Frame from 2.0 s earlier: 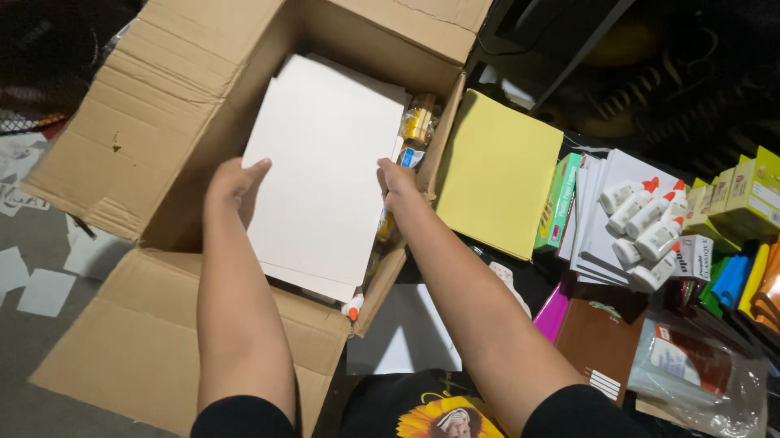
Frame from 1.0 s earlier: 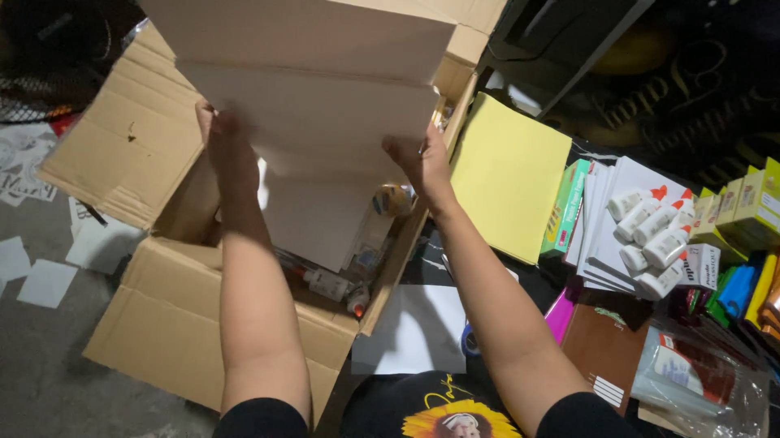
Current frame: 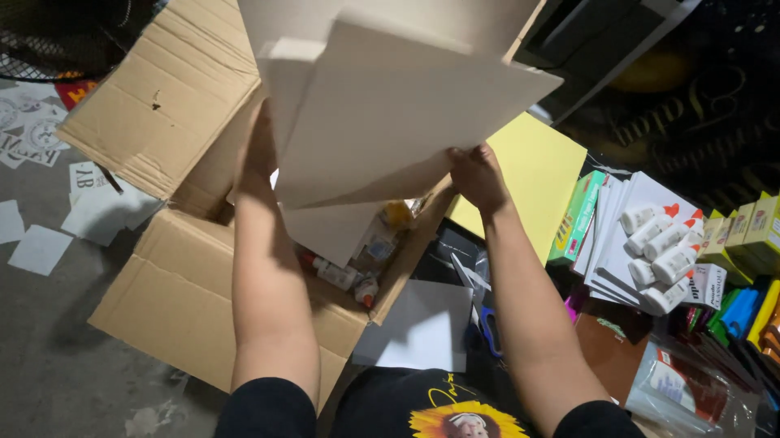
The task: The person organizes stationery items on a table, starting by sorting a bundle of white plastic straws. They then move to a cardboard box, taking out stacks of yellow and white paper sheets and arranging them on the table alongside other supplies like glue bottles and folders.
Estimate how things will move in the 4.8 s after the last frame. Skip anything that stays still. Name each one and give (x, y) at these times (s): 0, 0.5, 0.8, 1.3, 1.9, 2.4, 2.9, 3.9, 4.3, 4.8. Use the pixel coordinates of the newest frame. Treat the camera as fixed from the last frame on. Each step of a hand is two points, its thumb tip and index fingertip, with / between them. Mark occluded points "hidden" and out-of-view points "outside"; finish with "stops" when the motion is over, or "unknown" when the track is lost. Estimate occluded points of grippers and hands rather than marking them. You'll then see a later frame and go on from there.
stack of cream-white folders: (390, 103) (525, 70) (599, 70) (580, 99) (564, 123) (412, 139) (576, 133) (602, 161) (595, 164) (583, 162)
stack of long white folders: (327, 229) (327, 229) (327, 229) (358, 132) (343, 98) (330, 69) (349, 139) (341, 136) (326, 112) (330, 123)
left hand: (246, 76)/(260, 67) (292, 93)/(290, 86) (388, 183)/(366, 128) (392, 190)/(408, 149) (345, 101)/(336, 84) (294, 91)/(309, 81) (385, 191)/(382, 156) (395, 187)/(381, 168) (334, 98)/(352, 79) (336, 170)/(330, 155)
right hand: (449, 151)/(444, 141) (579, 117)/(563, 99) (639, 126)/(615, 108) (618, 146)/(596, 132) (621, 159)/(597, 148) (463, 150)/(472, 138) (623, 163)/(615, 144) (661, 197)/(638, 178) (655, 201)/(634, 183) (642, 201)/(623, 185)

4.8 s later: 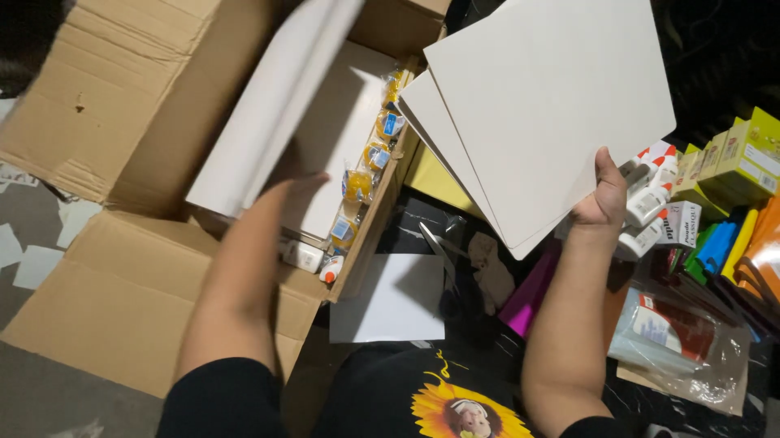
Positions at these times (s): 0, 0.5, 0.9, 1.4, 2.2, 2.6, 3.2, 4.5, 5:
stack of cream-white folders: (542, 116) (545, 127) (574, 132) (576, 124) (608, 125) (537, 123) (438, 124) (471, 130) (505, 150)
stack of long white folders: (274, 109) (283, 124) (285, 87) (220, 78) (234, 78) (199, 84) (227, 87) (486, 202) (486, 202)
small batch of cream-white folders: hidden hidden (314, 136) (314, 136) (314, 136) (320, 136) (301, 135) (201, 51) (541, 131)
left hand: (300, 159)/(292, 144) (345, 182)/(344, 140) (290, 122)/(291, 93) (228, 84)/(232, 80) (258, 120)/(243, 115) (270, 127)/(252, 122) (285, 131)/(267, 116) (120, 26)/(136, 27) (190, 4)/(207, 12)
right hand: (605, 148)/(585, 134) (603, 163)/(576, 147) (609, 185)/(594, 164) (605, 181)/(595, 162) (629, 195)/(621, 175) (581, 173)/(565, 151) (499, 155)/(484, 139) (526, 161)/(509, 144) (564, 172)/(543, 155)

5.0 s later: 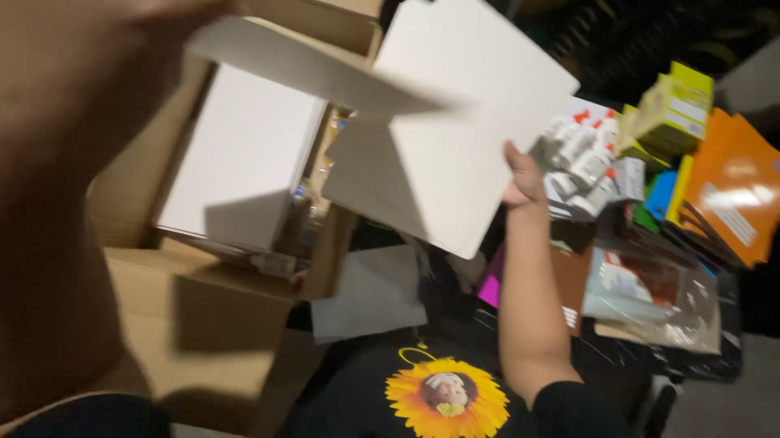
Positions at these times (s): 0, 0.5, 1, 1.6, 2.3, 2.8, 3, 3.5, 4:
stack of cream-white folders: (451, 128) (405, 208) (389, 206) (382, 148) (104, 84) (164, 128) (157, 90) (360, 158) (358, 168)
small batch of cream-white folders: (323, 67) (370, 120) (388, 141) hidden hidden hidden hidden hidden hidden
right hand: (507, 141)/(488, 128) (476, 147)/(464, 134) (457, 160)/(444, 153) (451, 148)/(442, 133) (268, 59)/(260, 50) (262, 133)/(262, 114) (301, 105)/(292, 90) (414, 173)/(409, 164) (418, 175)/(429, 169)

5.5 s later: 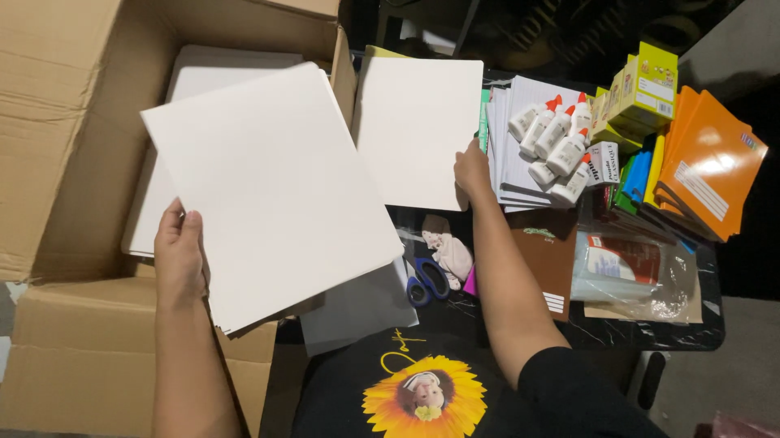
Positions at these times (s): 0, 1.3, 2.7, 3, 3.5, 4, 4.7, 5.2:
cream-white folder: hidden (313, 195) (439, 122) (427, 127) (430, 122) (430, 122) hidden hidden
cream-white folder: hidden hidden hidden hidden hidden (343, 187) (420, 130) (414, 133)
left hand: (193, 214)/(187, 196) (211, 204)/(218, 206) (207, 215)/(190, 190) (211, 215)/(194, 195) (214, 213)/(200, 194) (220, 208)/(219, 193) (208, 211)/(194, 197) (201, 214)/(191, 208)
right hand: (461, 151)/(473, 142) (386, 177)/(386, 183) (463, 133)/(469, 129) (441, 151)/(454, 139) (426, 164)/(431, 148) (408, 171)/(409, 164) (470, 139)/(477, 132) (430, 169)/(449, 146)

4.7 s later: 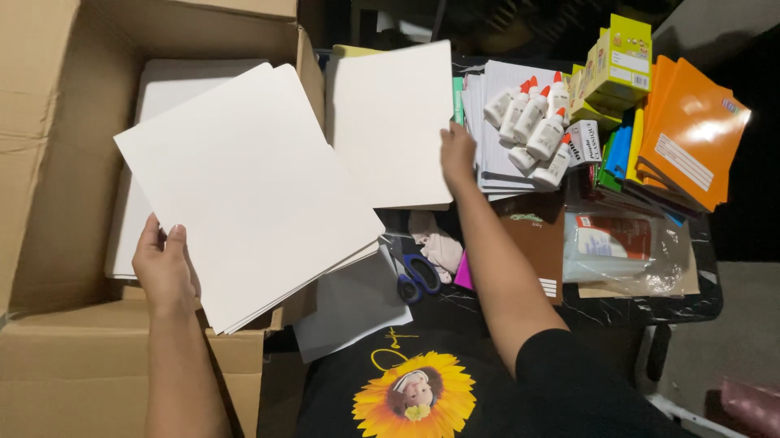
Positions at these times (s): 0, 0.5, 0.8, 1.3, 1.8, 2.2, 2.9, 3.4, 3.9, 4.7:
cream-white folder: hidden hidden hidden (375, 98) (391, 126) (385, 127) hidden hidden hidden hidden
cream-white folder: hidden hidden hidden hidden hidden hidden (346, 136) (409, 119) (387, 133) (387, 133)
left hand: (178, 228)/(163, 215) (172, 232)/(161, 226) (188, 227)/(185, 223) (189, 233)/(161, 213) (188, 227)/(160, 207) (190, 223)/(183, 219) (184, 224)/(181, 204) (180, 222)/(164, 203) (181, 223)/(176, 210) (177, 227)/(158, 207)
right hand: (446, 130)/(453, 121) (409, 163)/(427, 138) (385, 154)/(381, 165) (447, 129)/(446, 127) (433, 146)/(447, 130) (407, 169)/(423, 146) (414, 139)/(416, 135) (461, 124)/(473, 115) (405, 159)/(426, 137) (478, 100)/(474, 97)

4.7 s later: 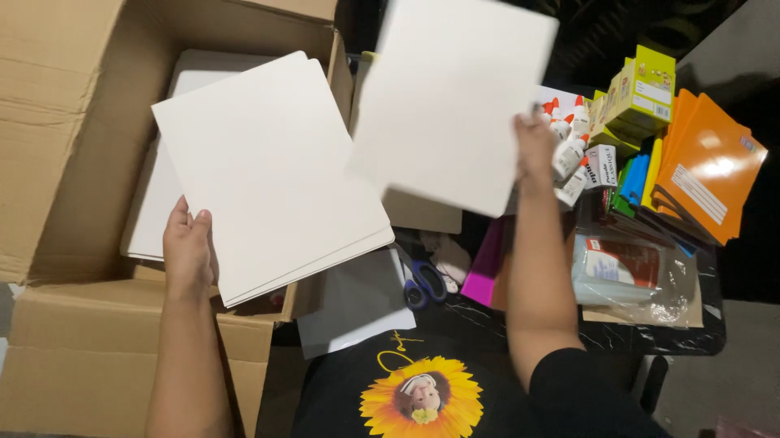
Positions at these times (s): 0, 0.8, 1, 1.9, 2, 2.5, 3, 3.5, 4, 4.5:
stack of cream-white folders: (273, 176) (273, 172) (274, 172) (306, 171) (297, 169) (265, 136) (314, 160) (322, 162) (323, 153) (307, 158)
cream-white folder: (453, 103) (435, 136) (441, 128) (441, 128) (441, 128) (441, 128) hidden hidden hidden hidden
cream-white folder: hidden hidden hidden (350, 132) (378, 120) (493, 91) (428, 136) (455, 120) stops
left hand: (205, 213)/(189, 193) (212, 209)/(188, 189) (211, 207)/(188, 187) (252, 174)/(247, 159) (253, 177)/(244, 158) (210, 184)/(195, 167) (243, 184)/(228, 162) (254, 184)/(245, 166) (263, 183)/(265, 176) (270, 187)/(271, 176)
right hand: (504, 118)/(500, 115) (458, 141)/(471, 131) (445, 154)/(462, 139) (412, 144)/(411, 138) (435, 135)/(432, 128) (525, 123)/(527, 115) (437, 168)/(465, 147) (432, 165)/(442, 159) (411, 163)/(405, 154) (418, 164)/(421, 164)

